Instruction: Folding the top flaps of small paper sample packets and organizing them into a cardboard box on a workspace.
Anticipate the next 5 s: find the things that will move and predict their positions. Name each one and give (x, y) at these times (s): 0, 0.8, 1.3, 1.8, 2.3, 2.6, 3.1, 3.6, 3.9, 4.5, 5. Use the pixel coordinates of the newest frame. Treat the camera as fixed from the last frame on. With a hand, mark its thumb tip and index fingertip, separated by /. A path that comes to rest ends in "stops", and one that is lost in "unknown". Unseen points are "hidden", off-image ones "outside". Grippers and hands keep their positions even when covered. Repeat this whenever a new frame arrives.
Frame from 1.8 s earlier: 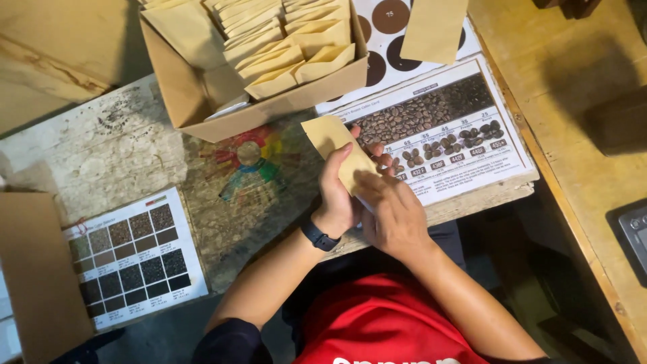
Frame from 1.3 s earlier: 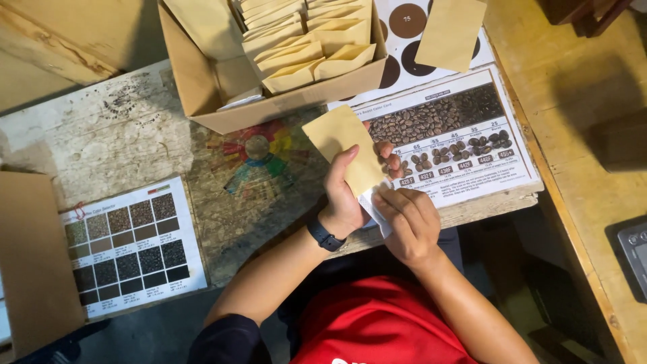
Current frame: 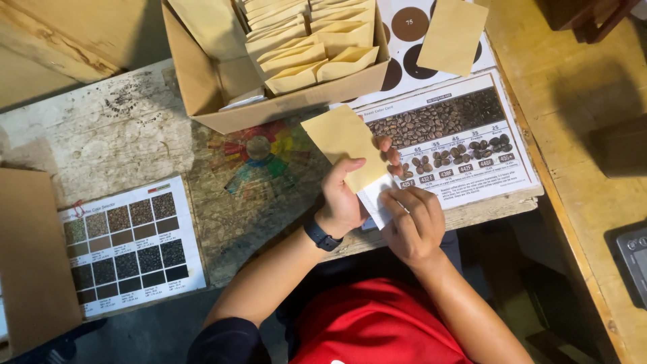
tan paper packet: (346, 149) (352, 144) (357, 147) (392, 148) (343, 146) (355, 151) (339, 151) (345, 154) (354, 155) (363, 163) (366, 170)
white filter sachet: (378, 200) (386, 195) (389, 197) (441, 180) (390, 190) (393, 195) (382, 196) (387, 195) hidden hidden hidden
left hand: (364, 159)/(382, 141) (366, 155)/(396, 139) (379, 172)/(390, 127) (379, 164)/(384, 128) (371, 174)/(384, 108) (378, 188)/(403, 140) (355, 177)/(388, 112) (362, 190)/(397, 137) (368, 193)/(404, 139) (387, 204)/(420, 160) (387, 198)/(421, 160)
right hand: (395, 202)/(380, 196) (396, 193)/(384, 194) (401, 189)/(383, 187) (433, 178)/(445, 175) (393, 188)/(387, 187) (392, 188)/(385, 187) (389, 194)/(380, 207) (387, 190)/(379, 179) (389, 189)/(383, 181) (389, 192)/(387, 185) (390, 198)/(387, 196)

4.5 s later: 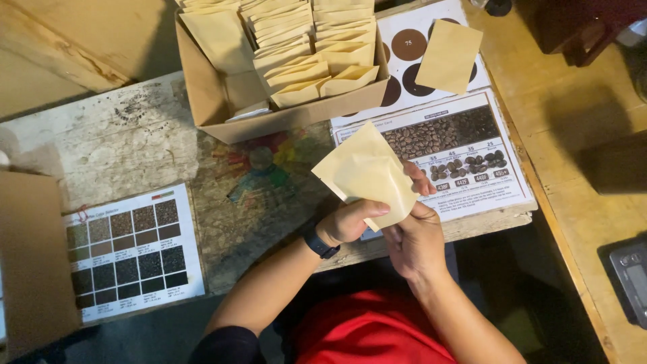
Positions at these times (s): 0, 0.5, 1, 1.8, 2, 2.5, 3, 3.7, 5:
tan paper packet: (365, 175) (368, 182) (372, 175) (425, 172) (411, 160) (332, 90) (210, 37) (210, 50) (220, 44)
left hand: (388, 214)/(421, 173) (388, 209)/(421, 173) (387, 194)/(417, 156) (390, 169)/(371, 189) (368, 160)/(374, 154) (285, 126)/(278, 113) (163, 112)/(157, 104) (157, 112)/(153, 104) (166, 108)/(156, 101)
right hand: (390, 203)/(388, 197) (390, 209)/(388, 207) (393, 204)/(390, 198) (430, 186)/(458, 194) (425, 187)/(465, 157) (333, 97)/(378, 113) (207, 21)/(202, 10) (215, 54)/(210, 47) (223, 101)/(217, 101)

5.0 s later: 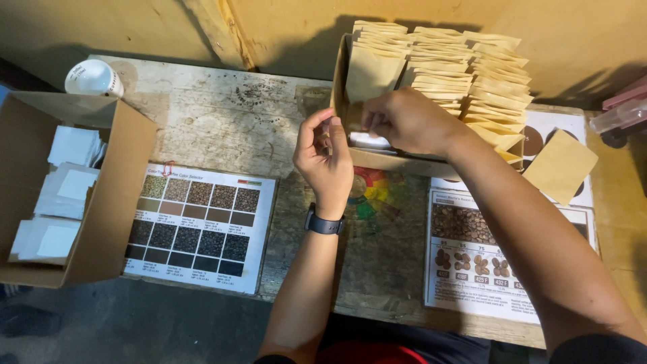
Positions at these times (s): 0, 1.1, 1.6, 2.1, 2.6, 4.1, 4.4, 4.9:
white filter sachet: (370, 141) (448, 158) (492, 256) (512, 281) (520, 286) (533, 264) stops
left hand: (335, 122)/(332, 113) (430, 168)/(420, 155) (522, 264)/(526, 262) (527, 284)/(532, 283) (535, 295)/(540, 288) (503, 249)/(512, 227) (502, 246)/(509, 226) (499, 245)/(507, 227)
right hand: (372, 131)/(366, 128) (438, 175)/(449, 170) (485, 265)/(494, 257) (511, 290)/(519, 281) (521, 293)/(525, 288) (553, 204)/(570, 177) (559, 192)/(557, 187) (572, 185)/(566, 178)

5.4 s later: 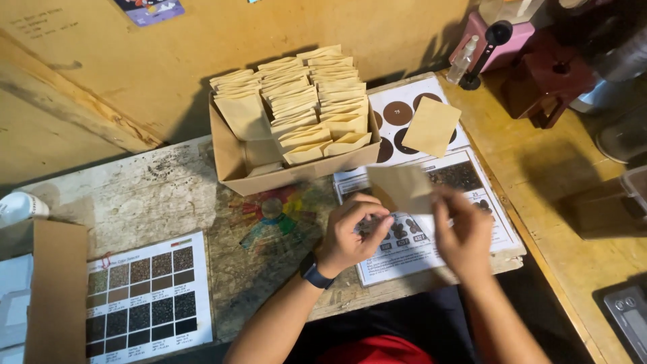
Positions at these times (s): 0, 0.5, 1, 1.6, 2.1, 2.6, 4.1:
tan paper packet: (400, 189) (384, 203) (382, 203) (377, 211) (357, 217) (362, 221) (365, 222)
left hand: (391, 218)/(389, 214) (394, 227)/(389, 228) (399, 228)/(394, 231) (391, 221)/(389, 227) (358, 201)/(346, 172) (363, 210)/(347, 170) (370, 208)/(367, 174)
right hand: (433, 200)/(425, 196) (389, 239)/(391, 226) (399, 236)/(397, 229) (400, 225)/(393, 222) (395, 238)/(390, 243) (384, 240)/(381, 250) (382, 258)/(383, 264)

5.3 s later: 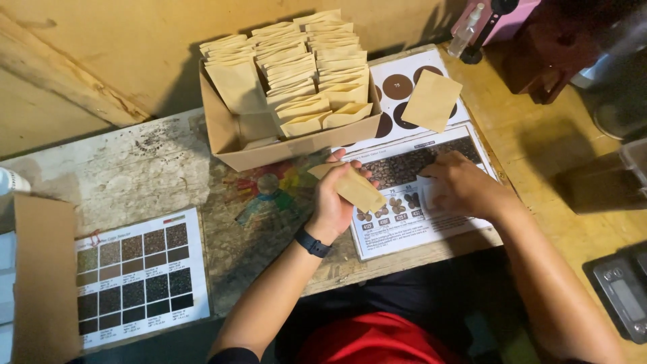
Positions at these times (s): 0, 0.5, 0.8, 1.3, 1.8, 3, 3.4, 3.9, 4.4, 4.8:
white filter sachet: (430, 194) (428, 224) (416, 226) (412, 218) (416, 217) (415, 214) (421, 213) (414, 208) (405, 222) (412, 215)
tan paper packet: (348, 186) (354, 188) (359, 191) (361, 191) (362, 191) stops
left hand: (348, 164)/(344, 152) (353, 169)/(343, 146) (361, 175)/(348, 146) (364, 179)/(347, 145) (365, 179)/(349, 145) (372, 182)/(349, 144) (372, 182)/(348, 143) (373, 183)/(344, 141) (374, 182)/(348, 136) (369, 179)/(348, 139)
right hand: (444, 205)/(431, 179) (426, 211)/(422, 193) (414, 210)/(411, 200) (408, 219)/(414, 198) (399, 225)/(411, 209) (393, 221)/(409, 203) (399, 215)/(413, 202) (418, 214)/(425, 186) (404, 221)/(409, 210) (408, 217)/(414, 208)

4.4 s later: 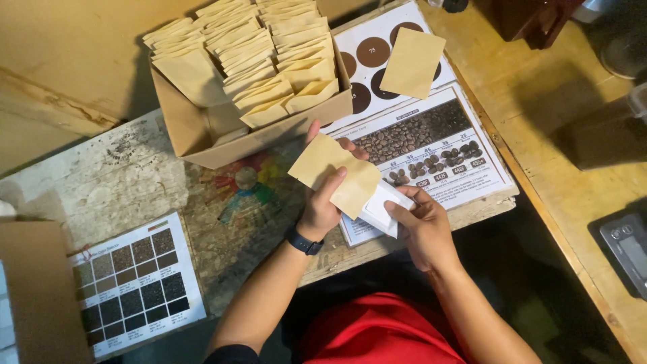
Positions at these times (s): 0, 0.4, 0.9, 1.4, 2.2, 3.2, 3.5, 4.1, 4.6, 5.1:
tan paper packet: (335, 175) (339, 174) (338, 174) (337, 169) (338, 169) (335, 163) (334, 164) (338, 163) (340, 155) (337, 156)
left hand: (346, 169)/(313, 121) (342, 166)/(316, 123) (345, 165)/(319, 124) (351, 168)/(342, 121) (360, 175)/(365, 133) (368, 173)/(376, 149) (359, 177)/(373, 160) (361, 169)/(389, 157) (369, 186)/(378, 144) (346, 184)/(363, 127)
right hand: (388, 203)/(394, 191) (390, 200)/(397, 189) (387, 198)/(393, 188) (389, 197)/(390, 191) (390, 187)/(388, 183) (378, 204)/(375, 193) (374, 204)/(374, 198) (373, 201)/(375, 196) (369, 193)/(371, 192) (369, 196)/(369, 193)

